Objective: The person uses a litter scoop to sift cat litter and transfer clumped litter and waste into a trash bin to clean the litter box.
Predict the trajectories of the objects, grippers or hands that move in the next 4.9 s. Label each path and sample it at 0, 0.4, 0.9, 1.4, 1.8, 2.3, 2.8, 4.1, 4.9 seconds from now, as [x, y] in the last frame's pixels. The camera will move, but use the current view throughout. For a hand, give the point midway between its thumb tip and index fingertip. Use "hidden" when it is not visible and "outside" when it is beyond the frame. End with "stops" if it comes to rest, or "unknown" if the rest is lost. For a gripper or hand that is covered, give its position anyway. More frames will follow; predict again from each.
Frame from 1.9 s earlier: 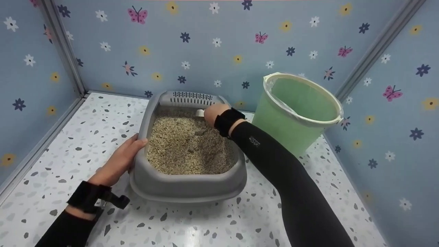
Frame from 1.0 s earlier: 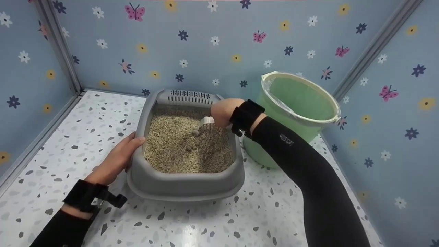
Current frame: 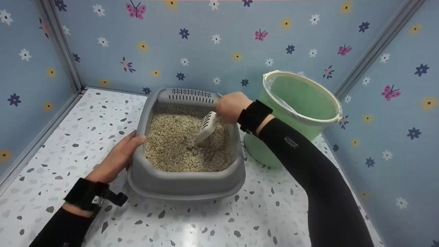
white slotted litter scoop: [207, 126] [192, 132] [204, 133] [196, 123] [189, 133] [220, 122] [220, 124] [208, 142] [206, 149]
right hand: [218, 114] [203, 119] [211, 121] [214, 117] [210, 127] [223, 99] [214, 100] [214, 129] [218, 137]

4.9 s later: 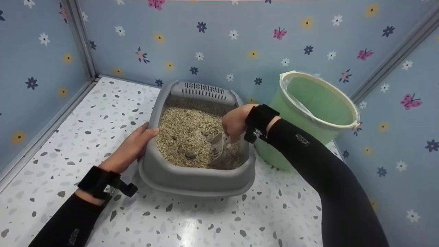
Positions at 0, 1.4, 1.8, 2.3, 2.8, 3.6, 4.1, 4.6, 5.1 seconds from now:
white slotted litter scoop: [217, 146] [179, 149] [176, 141] [177, 131] [181, 121] [192, 102] [205, 109] [215, 118] [217, 123]
right hand: [230, 135] [194, 148] [192, 141] [197, 133] [205, 124] [213, 115] [222, 112] [230, 117] [233, 118]

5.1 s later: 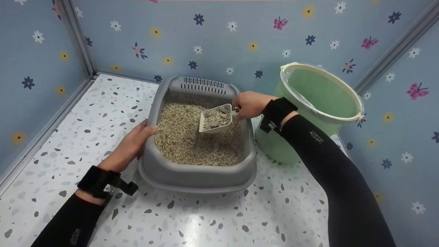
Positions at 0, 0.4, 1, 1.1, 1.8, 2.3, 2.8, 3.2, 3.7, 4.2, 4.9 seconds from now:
white slotted litter scoop: [217, 119] [218, 123] [221, 129] [221, 129] [224, 130] [221, 133] [208, 128] [195, 127] [187, 126] [185, 124] [179, 123]
bunch of gray litter clumps: hidden hidden [213, 127] [212, 128] [210, 131] [210, 131] [202, 128] [192, 128] [186, 128] [184, 126] [183, 124]
right hand: [233, 113] [234, 114] [234, 112] [234, 112] [230, 112] [227, 114] [217, 117] [205, 125] [195, 122] [191, 120] [191, 121]

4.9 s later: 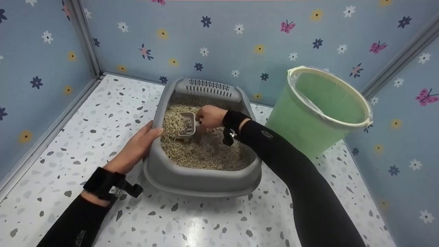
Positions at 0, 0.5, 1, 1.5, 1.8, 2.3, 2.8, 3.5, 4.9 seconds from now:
white slotted litter scoop: [184, 125] [187, 117] [195, 108] [200, 106] [205, 110] [207, 110] [217, 108] [234, 122] [237, 121]
bunch of gray litter clumps: [188, 126] [195, 120] [203, 112] [208, 112] [214, 115] [216, 115] [226, 114] [241, 128] [246, 124]
right hand: [196, 123] [205, 119] [211, 117] [215, 117] [220, 118] [223, 117] [234, 118] [246, 132] [248, 126]

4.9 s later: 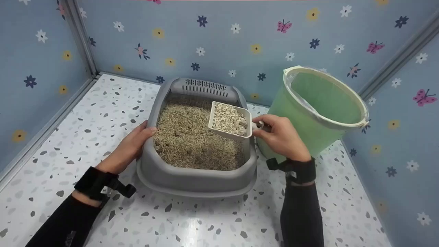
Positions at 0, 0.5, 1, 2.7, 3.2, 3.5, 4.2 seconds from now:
white slotted litter scoop: [231, 121] [221, 122] [232, 125] [229, 130] [221, 129] [219, 131] [221, 135]
bunch of gray litter clumps: [240, 123] [231, 125] [241, 128] [237, 133] [227, 133] [222, 133] [223, 136]
right hand: [243, 125] [241, 124] [242, 128] [242, 132] [239, 130] [238, 131] [240, 134]

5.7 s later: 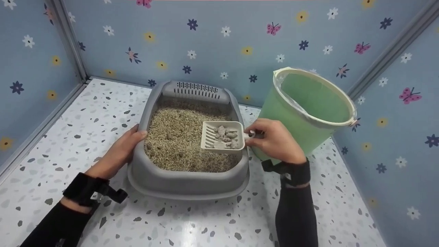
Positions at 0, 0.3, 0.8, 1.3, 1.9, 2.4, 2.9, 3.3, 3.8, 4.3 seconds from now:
white slotted litter scoop: [224, 136] [217, 137] [226, 133] [213, 135] [223, 135] [215, 134] [221, 130] [246, 107] [297, 74] [310, 92]
bunch of gray litter clumps: [226, 137] [220, 138] [228, 134] [215, 136] [225, 136] [218, 135] [224, 132] [249, 108] [301, 76] [313, 95]
right hand: [238, 136] [234, 136] [239, 135] [232, 135] [236, 134] [231, 135] [238, 132] [265, 112] [311, 86] [322, 98]

